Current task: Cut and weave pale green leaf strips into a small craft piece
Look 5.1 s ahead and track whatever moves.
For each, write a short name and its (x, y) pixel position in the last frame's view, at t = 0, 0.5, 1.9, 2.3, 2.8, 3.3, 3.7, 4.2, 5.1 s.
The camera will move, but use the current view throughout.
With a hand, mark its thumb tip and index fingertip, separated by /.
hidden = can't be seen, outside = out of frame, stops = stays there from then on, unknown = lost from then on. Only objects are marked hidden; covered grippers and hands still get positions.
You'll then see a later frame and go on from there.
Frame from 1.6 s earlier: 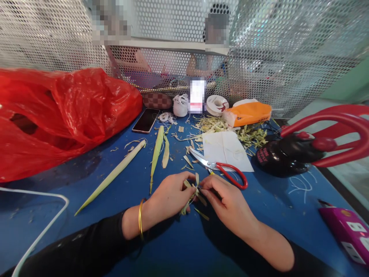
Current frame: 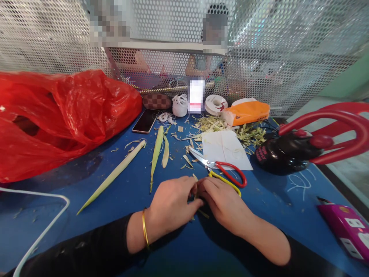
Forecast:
woven pale green leaf craft piece: (195, 194) (197, 199) (198, 202) (197, 202) (198, 201) (197, 196) stops
left hand: (195, 197)/(193, 196) (193, 191)/(193, 197) (198, 198)/(197, 200) (198, 195)/(198, 197) (199, 193)/(198, 196) (201, 182)/(198, 184) (200, 178)/(200, 184) (202, 181)/(204, 187) (205, 184)/(204, 190)
right hand: (205, 191)/(200, 198) (203, 190)/(201, 198) (206, 190)/(203, 199) (206, 190)/(203, 199) (205, 190)/(202, 199) (204, 190)/(203, 199) (203, 189)/(203, 198) (206, 185)/(206, 189) (205, 184)/(204, 184)

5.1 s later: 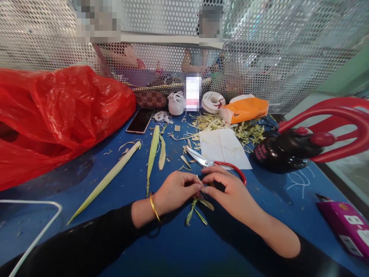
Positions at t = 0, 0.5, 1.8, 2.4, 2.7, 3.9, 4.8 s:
woven pale green leaf craft piece: (197, 199) (198, 198) (198, 199) (196, 198) (197, 196) (204, 191) (200, 191)
left hand: (204, 186)/(203, 193) (202, 183)/(201, 188) (201, 193)/(200, 194) (196, 189)/(197, 192) (198, 189)/(195, 192) (200, 187)/(199, 187) (197, 181)/(197, 184)
right hand: (203, 186)/(203, 186) (207, 185)/(210, 192) (211, 192)/(198, 185) (211, 192)/(196, 184) (211, 192)/(196, 182) (207, 182)/(208, 185) (209, 182)/(212, 194)

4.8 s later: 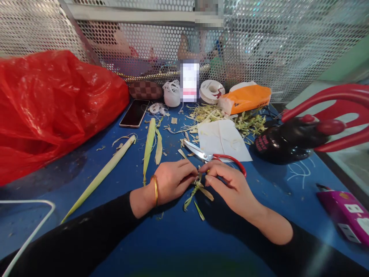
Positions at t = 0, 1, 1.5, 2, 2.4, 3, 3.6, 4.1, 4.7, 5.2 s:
woven pale green leaf craft piece: (198, 185) (198, 185) (196, 186) (196, 186) (195, 186) (194, 186) (194, 189) (195, 194) (195, 192) (194, 191)
left hand: (194, 175)/(195, 179) (196, 175)/(195, 178) (192, 173)/(192, 179) (193, 173)/(191, 178) (196, 175)/(196, 180) (193, 176)/(193, 182) (200, 182)/(196, 185) (195, 189)/(202, 191) (202, 182)/(200, 184) (201, 183)/(197, 181)
right hand: (207, 176)/(210, 189) (206, 176)/(207, 184) (208, 189)/(212, 200) (206, 190)/(210, 202) (204, 188)/(205, 198) (203, 187)/(203, 196) (204, 179)/(207, 188) (202, 179)/(204, 184) (199, 188)/(206, 189) (200, 188)/(204, 195)

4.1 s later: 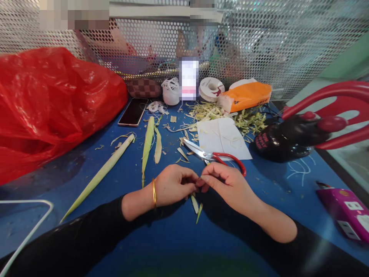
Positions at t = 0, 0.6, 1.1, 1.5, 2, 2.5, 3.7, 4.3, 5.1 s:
woven pale green leaf craft piece: (194, 193) (194, 190) (194, 190) (194, 189) (195, 189) (196, 190) (199, 179) (193, 181) (192, 181)
left hand: (195, 187)/(202, 190) (201, 181)/(199, 183) (200, 182)/(196, 180) (199, 180)/(199, 179) (200, 183)/(196, 181) (197, 184)/(196, 184) (195, 180)/(196, 183) (192, 174)/(194, 176) (191, 169)/(191, 173)
right hand: (202, 177)/(204, 182) (199, 186)/(205, 188) (200, 187)/(203, 194) (200, 186)/(202, 194) (200, 188)/(202, 195) (209, 175)/(200, 168) (202, 179)/(197, 177) (206, 176)/(204, 179) (201, 178)/(205, 185)

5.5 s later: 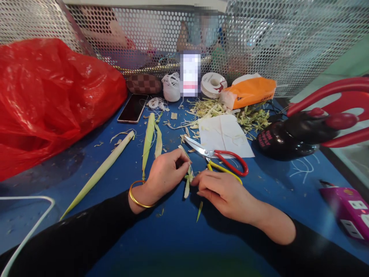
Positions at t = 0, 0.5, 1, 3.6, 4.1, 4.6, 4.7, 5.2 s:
right hand: (201, 189)/(203, 198) (200, 188)/(203, 198) (201, 188)/(205, 198) (193, 197)/(194, 195) (193, 197)/(192, 191) (194, 196)/(192, 191) (195, 195)/(193, 193) (203, 177)/(202, 182)

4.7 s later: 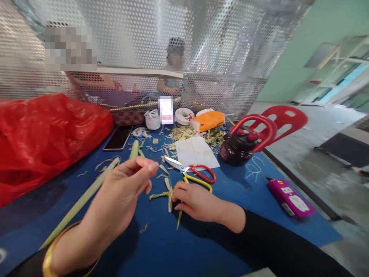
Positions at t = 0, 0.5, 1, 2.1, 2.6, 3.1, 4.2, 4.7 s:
woven pale green leaf craft piece: (169, 193) (170, 195) (173, 189) (176, 194) (173, 197) (172, 194) (170, 192) (160, 183)
left hand: (157, 167)/(151, 173) (171, 196)/(166, 194) (174, 192)/(171, 192) (180, 200)/(178, 204) (183, 195)/(178, 199) (181, 190)/(177, 196) (178, 189)/(172, 197) (168, 178)/(165, 186)
right hand: (175, 207)/(173, 206) (180, 190)/(180, 194) (178, 190)/(179, 193) (177, 192)/(178, 193) (182, 183)/(183, 185) (183, 183)/(182, 187) (182, 188)/(184, 193) (199, 182)/(194, 172)

